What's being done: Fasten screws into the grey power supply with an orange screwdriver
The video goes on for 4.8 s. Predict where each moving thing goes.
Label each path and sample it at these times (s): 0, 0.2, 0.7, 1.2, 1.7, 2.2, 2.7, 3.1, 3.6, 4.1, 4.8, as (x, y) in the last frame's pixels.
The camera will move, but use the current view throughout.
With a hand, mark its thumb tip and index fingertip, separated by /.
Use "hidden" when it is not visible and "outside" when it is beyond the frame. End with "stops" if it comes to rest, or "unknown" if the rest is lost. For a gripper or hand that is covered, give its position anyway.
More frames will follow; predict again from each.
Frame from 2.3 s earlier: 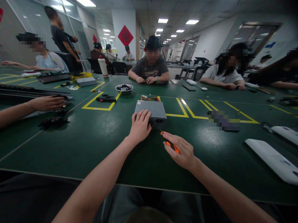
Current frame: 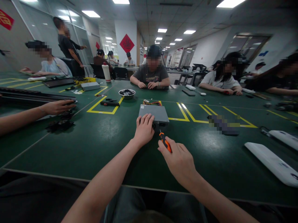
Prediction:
right hand: (163, 149)/(160, 143) (163, 149)/(162, 141) (165, 149)/(162, 141) (163, 149)/(162, 142) (163, 147)/(162, 141) (164, 146)/(166, 139) (162, 147)/(161, 141) (164, 148)/(164, 140) (161, 148)/(165, 146) (162, 141)/(163, 143) (162, 140)/(161, 140)

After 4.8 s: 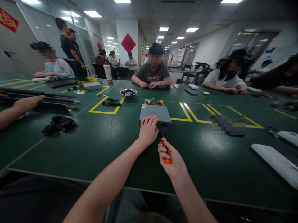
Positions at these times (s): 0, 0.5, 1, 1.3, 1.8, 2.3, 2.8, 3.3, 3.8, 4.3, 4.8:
orange and black screwdriver: (165, 146) (164, 146) (164, 145) (165, 146) (165, 145) (165, 145) (164, 145) (164, 145) (170, 151) (173, 148) (174, 146)
right hand: (164, 141)/(163, 141) (163, 141)/(162, 140) (164, 140)/(160, 139) (165, 141)/(162, 140) (164, 142)/(162, 141) (164, 141)/(163, 140) (164, 141)/(163, 140) (165, 141)/(161, 140) (170, 146)/(167, 145) (174, 144)/(171, 143) (174, 142)/(173, 141)

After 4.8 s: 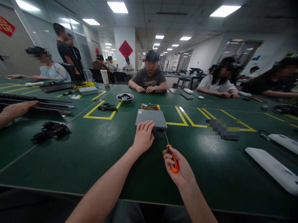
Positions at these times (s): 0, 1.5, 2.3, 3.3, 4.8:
left hand: (152, 133)/(156, 125) (156, 144)/(163, 137) (156, 143)/(165, 133) stops

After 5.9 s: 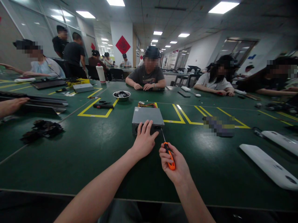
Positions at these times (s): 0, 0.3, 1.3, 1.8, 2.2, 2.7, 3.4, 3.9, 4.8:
left hand: (154, 139)/(158, 133) (154, 139)/(158, 133) (153, 139)/(158, 133) (154, 139)/(157, 134) (154, 139)/(157, 134) (153, 138)/(158, 132) (150, 133)/(155, 123) (150, 132)/(155, 123) (149, 133)/(157, 123)
right hand: (167, 145)/(164, 144) (168, 146)/(164, 145) (166, 146)/(166, 145) (166, 147)/(163, 145) (165, 149)/(162, 146) (169, 154)/(173, 144) (169, 155)/(167, 148) (167, 155)/(164, 146) (170, 156)/(167, 147)

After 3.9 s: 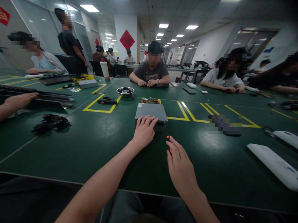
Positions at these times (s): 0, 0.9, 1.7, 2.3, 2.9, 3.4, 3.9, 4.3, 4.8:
left hand: (153, 128)/(158, 119) (152, 129)/(161, 120) (153, 131)/(161, 120) (154, 132)/(162, 122) (156, 134)/(163, 128) stops
right hand: (170, 151)/(166, 142) (172, 152)/(170, 143) (169, 151)/(166, 140) (172, 152)/(170, 142) (174, 150)/(174, 143) (169, 146)/(171, 145) (171, 144)/(167, 141) stops

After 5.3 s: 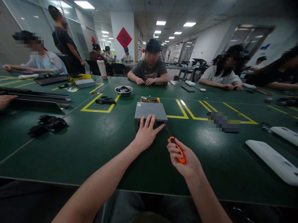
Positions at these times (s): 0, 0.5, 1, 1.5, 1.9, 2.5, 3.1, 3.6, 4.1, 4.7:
orange and black screwdriver: (175, 144) (175, 144) (177, 149) (165, 147) (164, 145) (164, 142) (164, 141) (165, 141) (163, 141) (165, 139)
left hand: (155, 132)/(164, 124) (155, 132)/(164, 124) (152, 129)/(162, 122) (153, 127)/(156, 117) stops
right hand: (174, 142)/(172, 140) (174, 141)/(172, 139) (179, 146)/(172, 146) (165, 143)/(160, 144) (164, 142)/(159, 142) (163, 148)/(165, 138) (167, 155)/(157, 150) (167, 154)/(160, 153) (165, 154)/(156, 154) (166, 151)/(163, 149)

